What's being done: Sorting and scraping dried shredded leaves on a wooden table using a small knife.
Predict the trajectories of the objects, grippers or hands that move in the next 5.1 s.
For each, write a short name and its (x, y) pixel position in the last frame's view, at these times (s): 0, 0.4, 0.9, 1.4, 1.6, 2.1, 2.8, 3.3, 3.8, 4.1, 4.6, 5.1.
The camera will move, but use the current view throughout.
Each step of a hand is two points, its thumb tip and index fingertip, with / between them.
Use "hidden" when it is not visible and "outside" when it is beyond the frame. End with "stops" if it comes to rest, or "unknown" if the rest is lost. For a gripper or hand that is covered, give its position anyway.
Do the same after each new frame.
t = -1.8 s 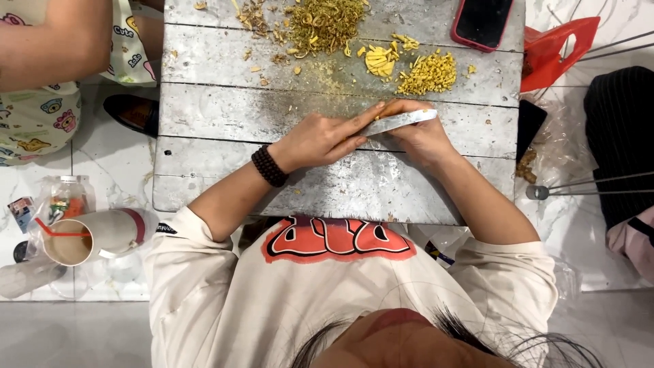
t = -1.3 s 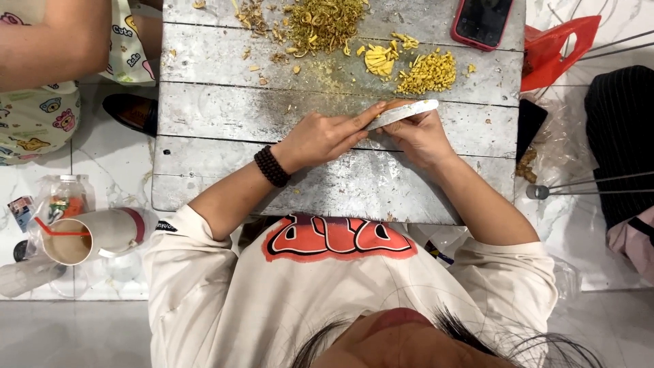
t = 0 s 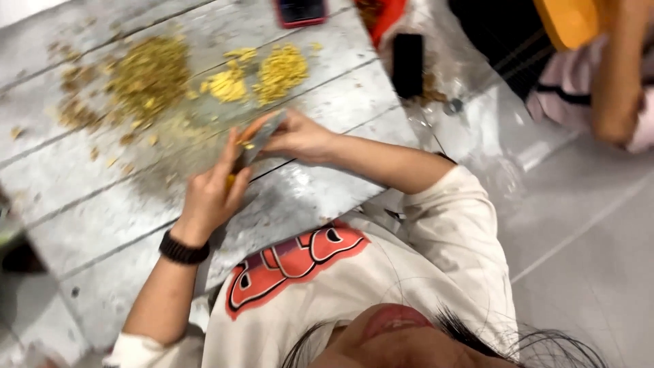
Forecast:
small knife with yellow handle: (248, 153) (250, 150) (250, 148) (249, 146) (249, 152) (259, 132) (252, 125) (261, 131) (256, 127) (254, 129) (254, 137) (259, 135)
left hand: (242, 173)/(233, 136) (242, 172)/(238, 139) (246, 168)/(242, 135) (246, 171)/(231, 134) (251, 169)/(237, 132) (255, 148)/(248, 119) (250, 150)/(237, 118) (259, 153)/(248, 117) (251, 146)/(247, 116) (252, 146)/(236, 113) (256, 153)/(247, 119) (258, 151)/(252, 118)
right hand: (252, 153)/(242, 135) (249, 148)/(242, 131) (253, 151)/(243, 132) (259, 142)/(245, 120) (258, 139)/(246, 107) (266, 126)/(257, 85) (264, 124)/(259, 65) (270, 126)/(256, 65) (264, 124)/(263, 55) (265, 123)/(261, 61) (264, 129)/(255, 67) (267, 125)/(255, 68)

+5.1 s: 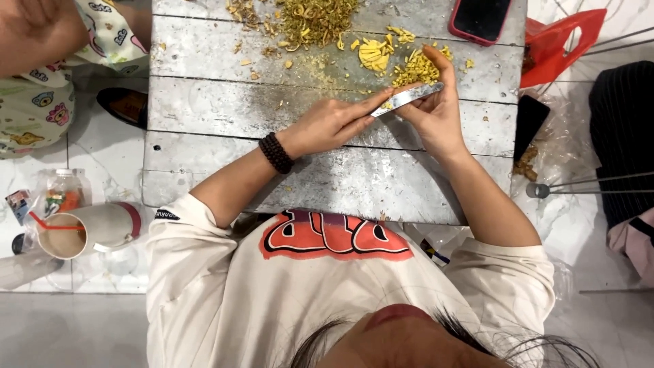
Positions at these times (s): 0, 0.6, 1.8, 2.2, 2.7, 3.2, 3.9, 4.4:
small knife with yellow handle: (383, 108) (385, 107) (376, 91) (371, 89) (369, 75) (370, 79) (369, 76) (383, 88)
left hand: (372, 121)/(390, 90) (374, 122)/(390, 88) (365, 105)/(372, 69) (366, 105)/(374, 67) (360, 97)/(362, 58) (363, 96)/(364, 59) (361, 94)/(362, 55) (366, 106)/(376, 75)
right hand: (396, 104)/(424, 49) (396, 103)/(443, 41) (429, 75)/(420, 75) (389, 94)/(387, 69) (391, 93)/(399, 59) (385, 98)/(385, 67) (388, 93)/(389, 66) (409, 90)/(410, 70)

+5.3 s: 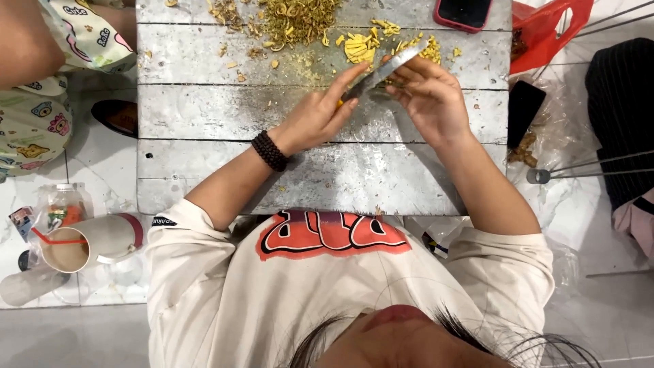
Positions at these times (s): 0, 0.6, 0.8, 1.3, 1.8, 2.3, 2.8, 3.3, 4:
left hand: (354, 102)/(360, 67) (354, 102)/(358, 64) (357, 105)/(363, 67) (353, 100)/(357, 65) (354, 101)/(361, 69) (356, 106)/(363, 70) (355, 104)/(358, 70) (152, 88)/(135, 73) (150, 87)/(128, 74)
right hand: (408, 87)/(404, 61) (425, 73)/(425, 43) (426, 67)/(450, 21) (428, 60)/(439, 19) (411, 87)/(424, 29) (423, 72)/(426, 39) (415, 71)/(432, 41) (422, 73)/(443, 33) (513, 48)/(560, 17)

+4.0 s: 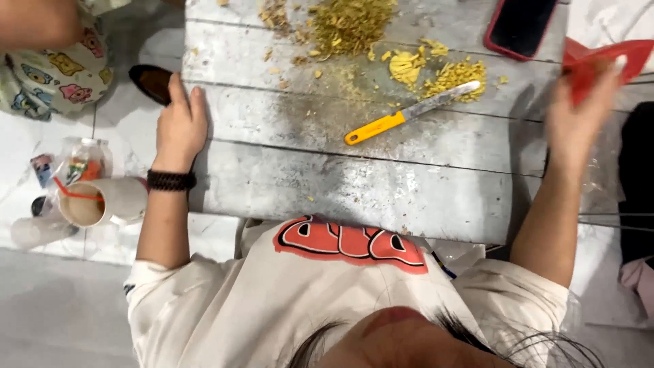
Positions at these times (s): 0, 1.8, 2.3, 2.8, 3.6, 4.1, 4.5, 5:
small knife with yellow handle: (411, 112) (411, 112) (411, 112) (411, 112) (412, 104) (395, 70) (374, 59) (381, 67)

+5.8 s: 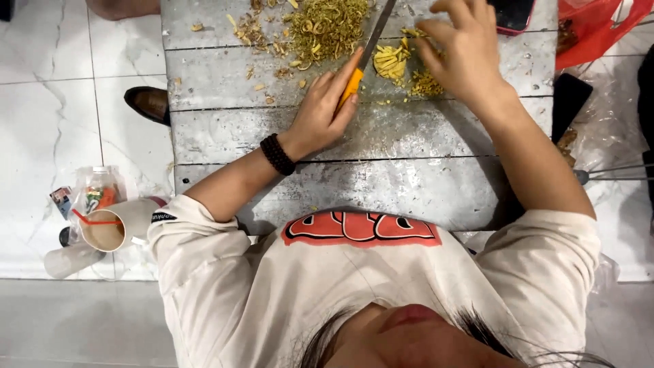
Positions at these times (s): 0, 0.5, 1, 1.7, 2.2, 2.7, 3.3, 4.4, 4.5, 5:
small knife with yellow handle: (365, 58) (366, 62) (396, 110) (399, 119) (399, 116) (399, 109) (399, 98) (398, 115) stops
left hand: (358, 96)/(354, 55) (360, 98)/(357, 59) (367, 123)/(386, 92) (381, 130)/(403, 98) (380, 127)/(403, 97) (379, 124)/(402, 97) (373, 120)/(391, 93) (379, 129)/(396, 108) (378, 128)/(396, 106) (383, 126)/(402, 93)
right hand: (417, 35)/(419, 24) (416, 35)/(420, 35) (421, 101)/(420, 87) (402, 122)/(403, 110) (400, 123)/(402, 109) (401, 119)/(402, 104) (402, 113)/(400, 98) (400, 121)/(400, 105) stops

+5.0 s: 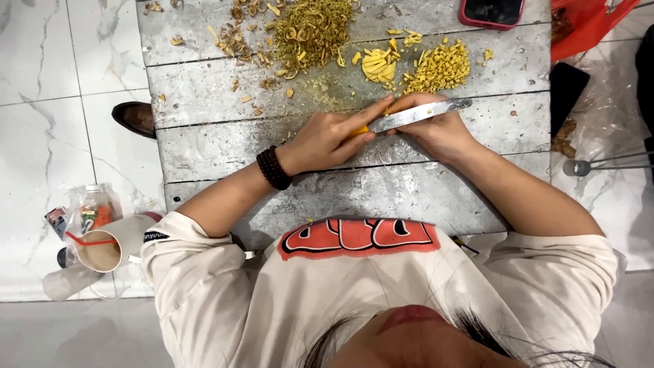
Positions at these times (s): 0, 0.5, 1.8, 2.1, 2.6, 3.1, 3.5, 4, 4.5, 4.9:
left hand: (373, 134)/(391, 98) (370, 133)/(390, 103) (370, 135)/(390, 108) (371, 134)/(390, 104) (371, 135)/(386, 97) (373, 135)/(392, 103) (371, 138)/(389, 117) (369, 137)/(386, 105) (370, 140)/(389, 121) (368, 136)/(387, 116)
right hand: (389, 128)/(389, 111) (388, 127)/(389, 115) (394, 127)/(395, 112) (392, 128)/(391, 113) (394, 123)/(390, 96) (388, 130)/(389, 75) (389, 130)/(390, 77) stops

